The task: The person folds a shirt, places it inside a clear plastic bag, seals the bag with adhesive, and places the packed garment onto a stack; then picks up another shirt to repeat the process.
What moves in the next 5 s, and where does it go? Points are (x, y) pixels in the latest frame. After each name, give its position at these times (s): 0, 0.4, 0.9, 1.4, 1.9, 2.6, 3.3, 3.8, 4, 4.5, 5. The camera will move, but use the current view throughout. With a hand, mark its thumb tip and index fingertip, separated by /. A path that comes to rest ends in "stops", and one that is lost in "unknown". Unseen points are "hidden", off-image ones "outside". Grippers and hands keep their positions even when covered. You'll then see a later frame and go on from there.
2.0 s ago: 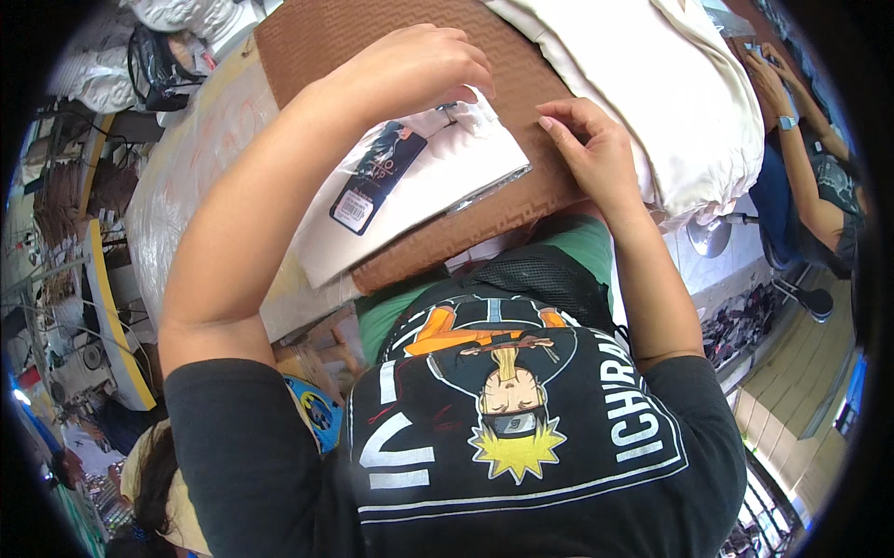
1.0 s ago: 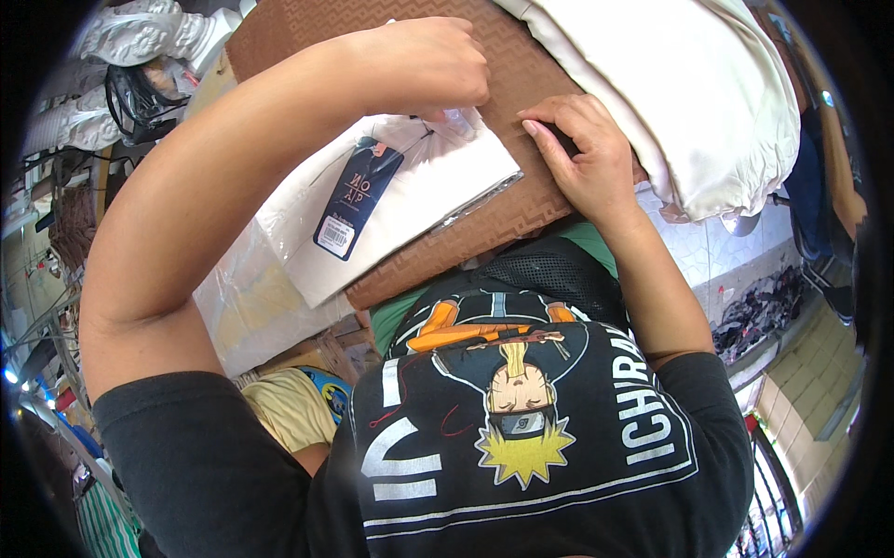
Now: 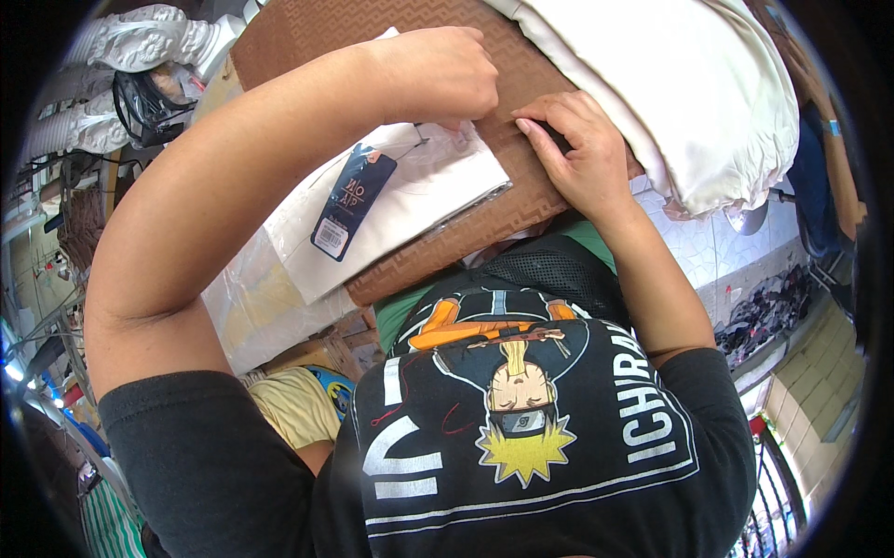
folded cream shirt in clear plastic bag: (374, 190) (373, 192) (371, 197) (363, 187) (344, 186) (367, 167) (382, 163) (359, 176) (365, 166) (372, 169) (376, 168)
left hand: (446, 127)/(447, 105) (437, 131)/(443, 110) (441, 140)/(460, 122) (411, 63)/(413, 30) (346, 144)/(311, 104) (423, 124)/(389, 78) unknown

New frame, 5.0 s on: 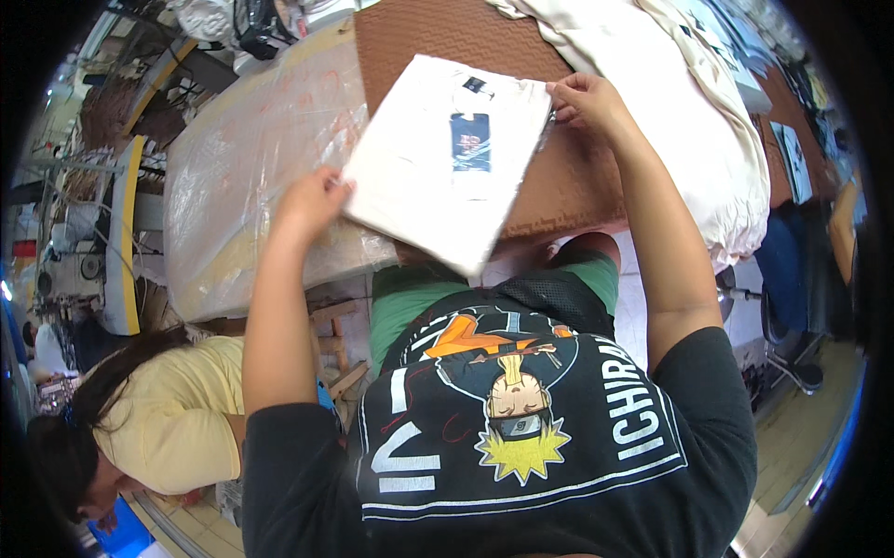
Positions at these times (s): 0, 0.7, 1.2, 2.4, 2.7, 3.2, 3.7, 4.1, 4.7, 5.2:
folded cream shirt in clear plastic bag: (447, 156) (467, 182) stops
left hand: (350, 186)/(336, 181) (457, 85)/(464, 76) (464, 90)/(466, 81) (462, 91)/(463, 81) (469, 97)/(467, 86) (467, 94)/(466, 84) (464, 102)/(463, 88) (463, 98)/(466, 90) (466, 99)/(465, 90) (481, 90)/(480, 84)
right hand: (546, 87)/(554, 96) (491, 87)/(490, 82) (489, 93)/(489, 81) (508, 90)/(508, 83) (501, 92)/(499, 86) (492, 91)/(494, 88) (496, 99)/(495, 93) (499, 95)/(499, 89) (497, 95)/(494, 88) (514, 88)/(509, 79)

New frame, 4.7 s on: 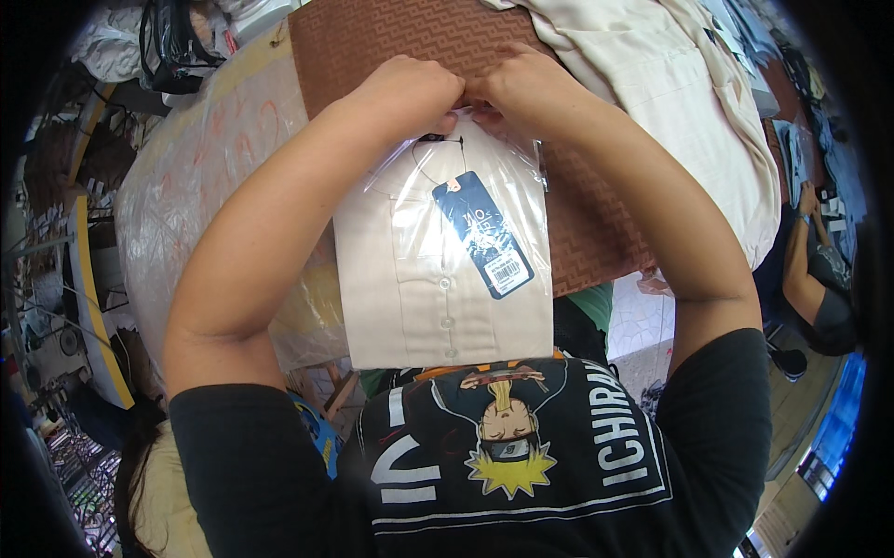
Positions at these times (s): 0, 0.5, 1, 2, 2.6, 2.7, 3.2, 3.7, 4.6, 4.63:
left hand: (444, 123)/(441, 108) (463, 111)/(460, 99) (402, 116)/(403, 103) (423, 155)/(405, 113) (278, 196)/(257, 176) (282, 202)/(269, 180) (394, 112)/(394, 96) (377, 100)/(388, 83) (361, 112)/(363, 101) (364, 111)/(366, 100)
right hand: (484, 115)/(480, 104) (505, 105)/(499, 92) (477, 124)/(475, 113) (438, 180)/(443, 116) (540, 153)/(543, 114) (547, 157)/(548, 126) (426, 104)/(428, 93) (422, 110)/(422, 96) (378, 96)/(383, 80) (384, 90)/(389, 75)

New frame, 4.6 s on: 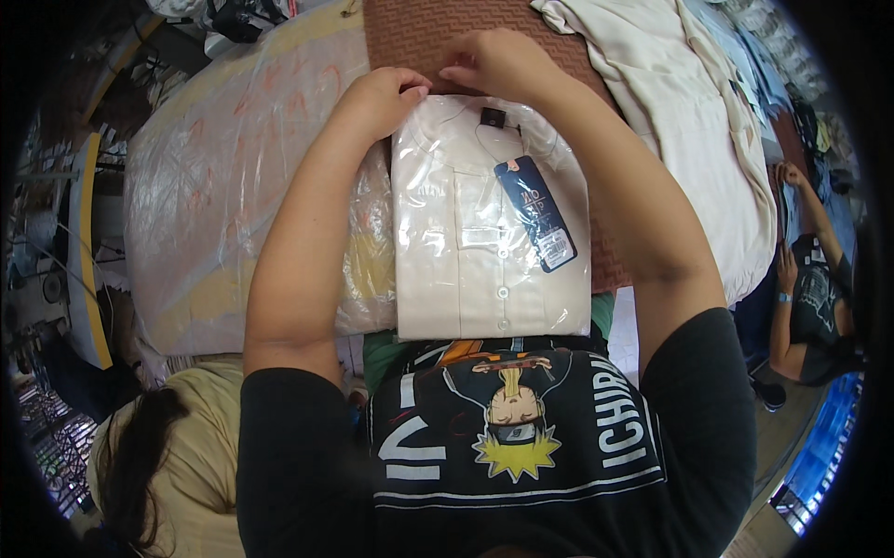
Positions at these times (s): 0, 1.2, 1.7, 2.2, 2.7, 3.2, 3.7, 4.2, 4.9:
left hand: (425, 95)/(426, 86) (433, 96)/(444, 64) (483, 113)/(482, 88) (497, 113)/(494, 96) (496, 109)/(494, 97) (503, 114)/(495, 101) (503, 103)/(505, 79) (503, 101)/(499, 89) (503, 109)/(502, 93)
right hand: (450, 80)/(455, 68) (557, 89)/(547, 68) (554, 102)/(547, 87) (530, 109)/(530, 100) (530, 109)/(524, 97) (535, 110)/(530, 104) (538, 100)/(527, 88) (537, 109)/(528, 94) (531, 107)/(517, 91)

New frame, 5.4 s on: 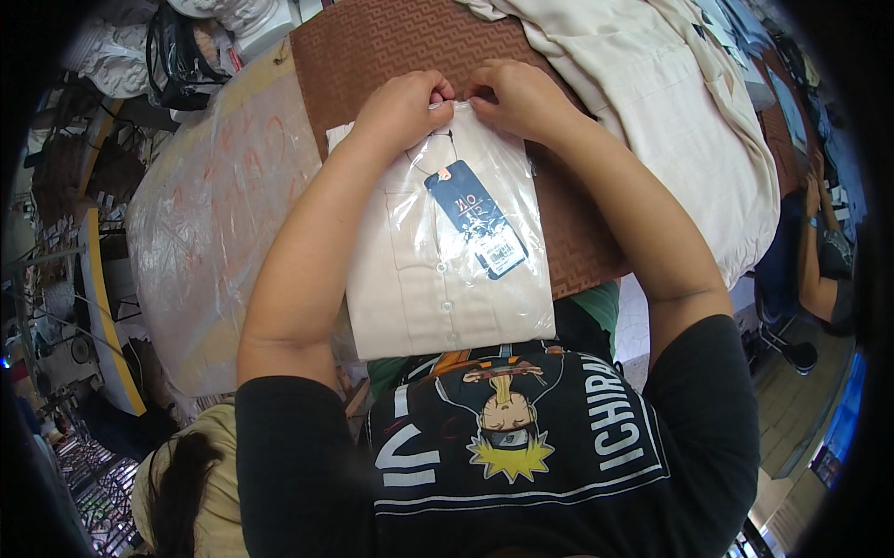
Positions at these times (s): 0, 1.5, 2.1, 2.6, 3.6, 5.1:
folded cream shirt in clear plastic bag: (448, 230) (445, 225) (444, 244) (425, 263) (121, 263) (111, 330)
left hand: (447, 105)/(442, 93) (388, 140)/(363, 101) (338, 285)/(330, 253) (406, 311)/(429, 285) (126, 308)/(130, 285) (109, 333)/(110, 345)
right hand: (479, 102)/(476, 92) (465, 129)/(450, 88) (598, 228)/(577, 246) (504, 323)/(490, 314) (448, 308)/(443, 297) (416, 270)/(413, 266)

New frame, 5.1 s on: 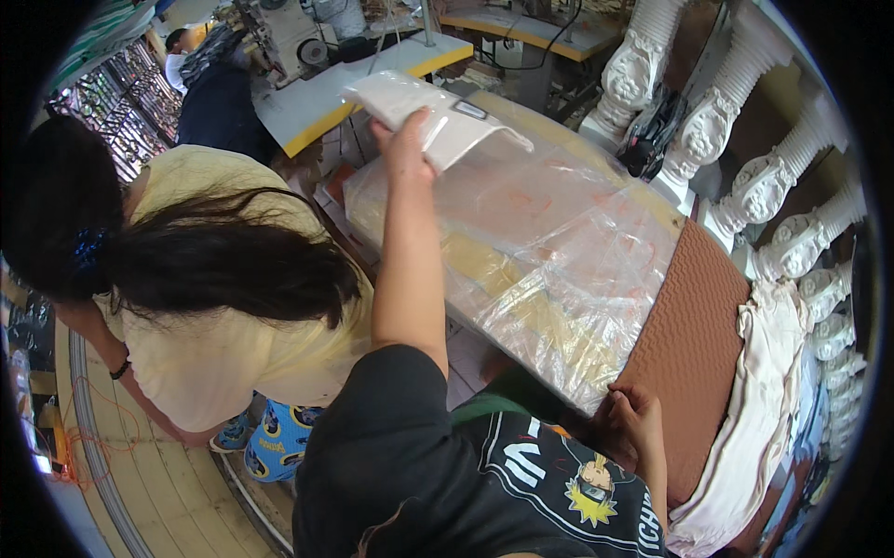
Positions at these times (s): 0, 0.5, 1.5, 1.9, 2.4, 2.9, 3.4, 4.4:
folded cream shirt in clear plastic bag: (433, 114) (260, 64) (313, 95) (313, 96) (324, 103) (324, 103) (324, 103) hidden
loose cream button shirt: (754, 412) (754, 412) (754, 412) (754, 412) (754, 412) (754, 412) (754, 412) (740, 424)
left hand: (428, 110)/(385, 105) (268, 52)/(227, 80) (279, 134)/(270, 138) (274, 133)/(264, 135) (274, 131)/(250, 158) (593, 334)/(620, 305) outside (780, 368)/(782, 370)
right hand: (616, 395)/(611, 390) (613, 380)/(608, 384) (617, 364)/(612, 372) (617, 362)/(613, 370) (617, 361)/(613, 369) outside/(613, 546) unknown

